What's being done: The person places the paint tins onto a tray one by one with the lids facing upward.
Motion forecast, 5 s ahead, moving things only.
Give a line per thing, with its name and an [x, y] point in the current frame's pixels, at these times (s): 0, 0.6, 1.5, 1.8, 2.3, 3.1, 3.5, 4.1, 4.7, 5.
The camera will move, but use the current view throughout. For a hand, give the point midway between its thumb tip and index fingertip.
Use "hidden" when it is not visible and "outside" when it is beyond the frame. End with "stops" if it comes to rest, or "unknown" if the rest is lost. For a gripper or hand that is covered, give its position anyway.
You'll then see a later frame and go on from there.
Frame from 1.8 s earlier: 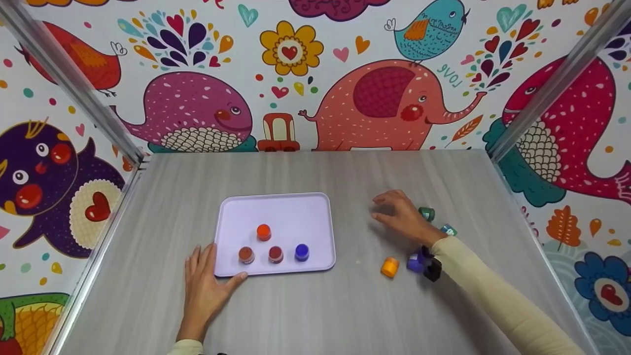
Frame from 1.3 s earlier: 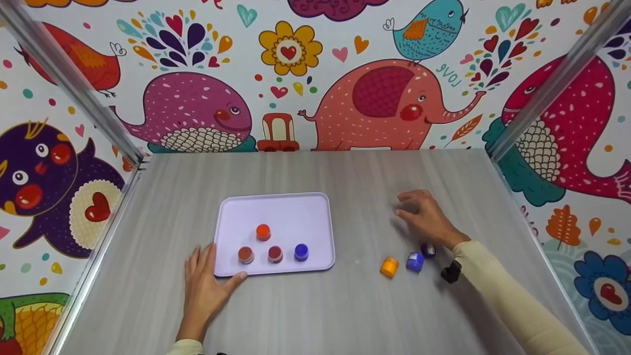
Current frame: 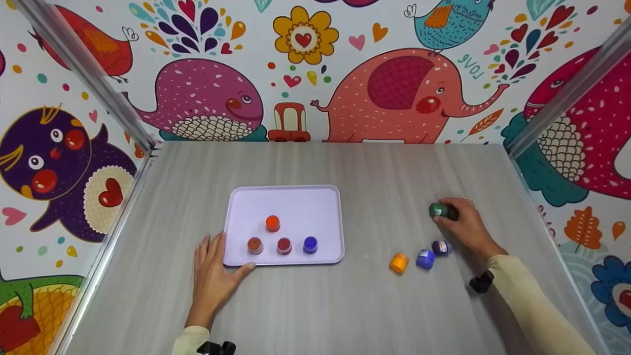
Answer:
dark green paint tin: [439, 210] [438, 207] [426, 206] [415, 206] [398, 207] [381, 206] [370, 207] [352, 208] [336, 212] [329, 214]
right hand: [437, 214] [436, 213] [425, 210] [414, 210] [395, 211] [377, 211] [366, 212] [348, 213] [332, 217] [325, 220]

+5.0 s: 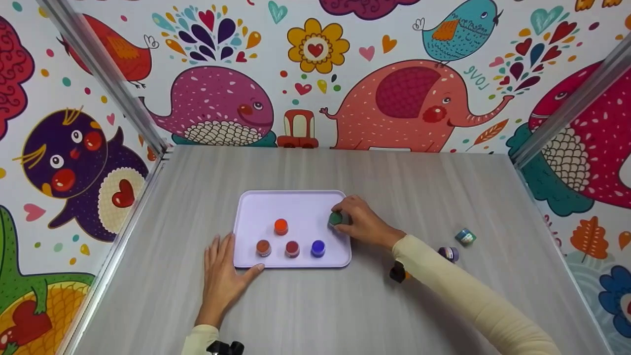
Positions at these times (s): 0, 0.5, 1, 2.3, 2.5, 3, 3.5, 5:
dark green paint tin: [336, 219] [323, 224] [308, 227] [301, 229] stops
right hand: [332, 225] [320, 230] [304, 233] [310, 233] [322, 232] [348, 228] [365, 225] [401, 264]

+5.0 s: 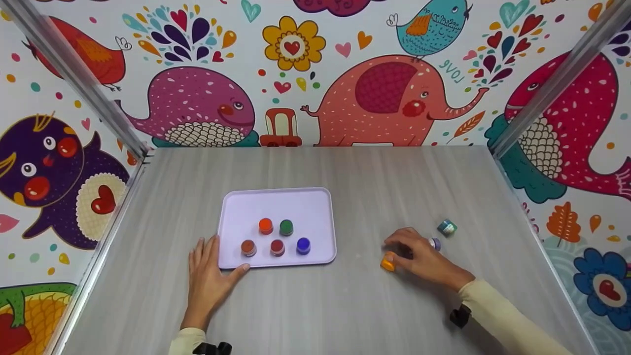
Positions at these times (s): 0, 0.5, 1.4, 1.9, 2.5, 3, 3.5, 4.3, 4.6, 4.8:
yellow paint tin: [388, 261] [390, 261] [388, 251] [380, 240] [365, 237] [351, 233] [337, 230] [321, 227] stops
right hand: [385, 256] [388, 269] [387, 260] [379, 247] [364, 244] [349, 240] [334, 237] [318, 235] stops

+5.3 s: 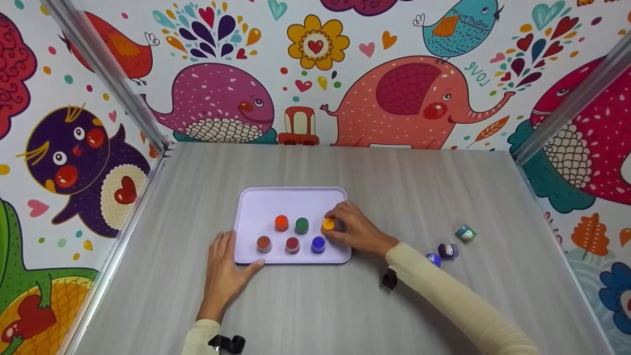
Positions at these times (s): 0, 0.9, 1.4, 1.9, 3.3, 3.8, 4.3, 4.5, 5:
right hand: [325, 232] [348, 229] [376, 223] [407, 224] [458, 234] stops

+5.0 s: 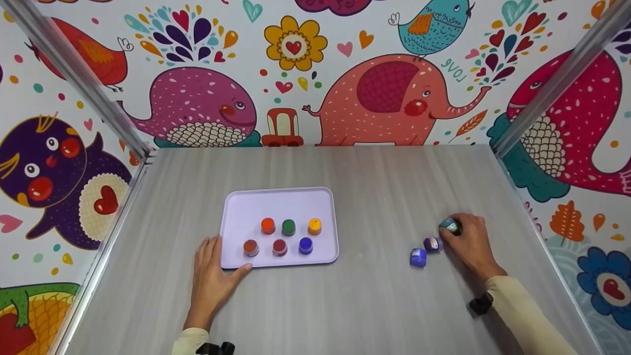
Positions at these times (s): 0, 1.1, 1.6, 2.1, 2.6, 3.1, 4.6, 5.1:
bright green paint tin: [450, 225] [410, 213] [393, 212] [379, 210] [365, 210] [345, 207] [299, 206] [283, 205]
right hand: [445, 229] [408, 219] [392, 217] [377, 216] [363, 215] [343, 213] [295, 213] [280, 210]

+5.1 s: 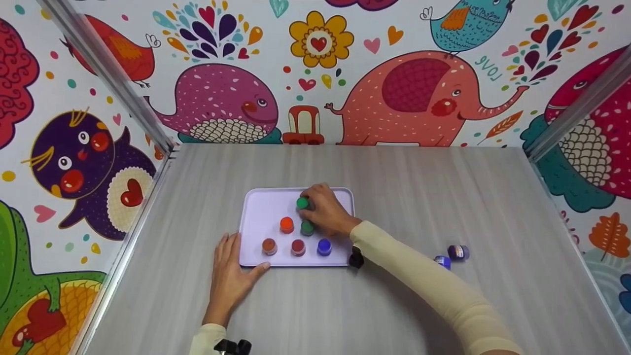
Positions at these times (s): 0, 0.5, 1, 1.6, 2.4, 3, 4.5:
right hand: [299, 210] [292, 211] [305, 204] [335, 202] [379, 201] [412, 208] [453, 253]

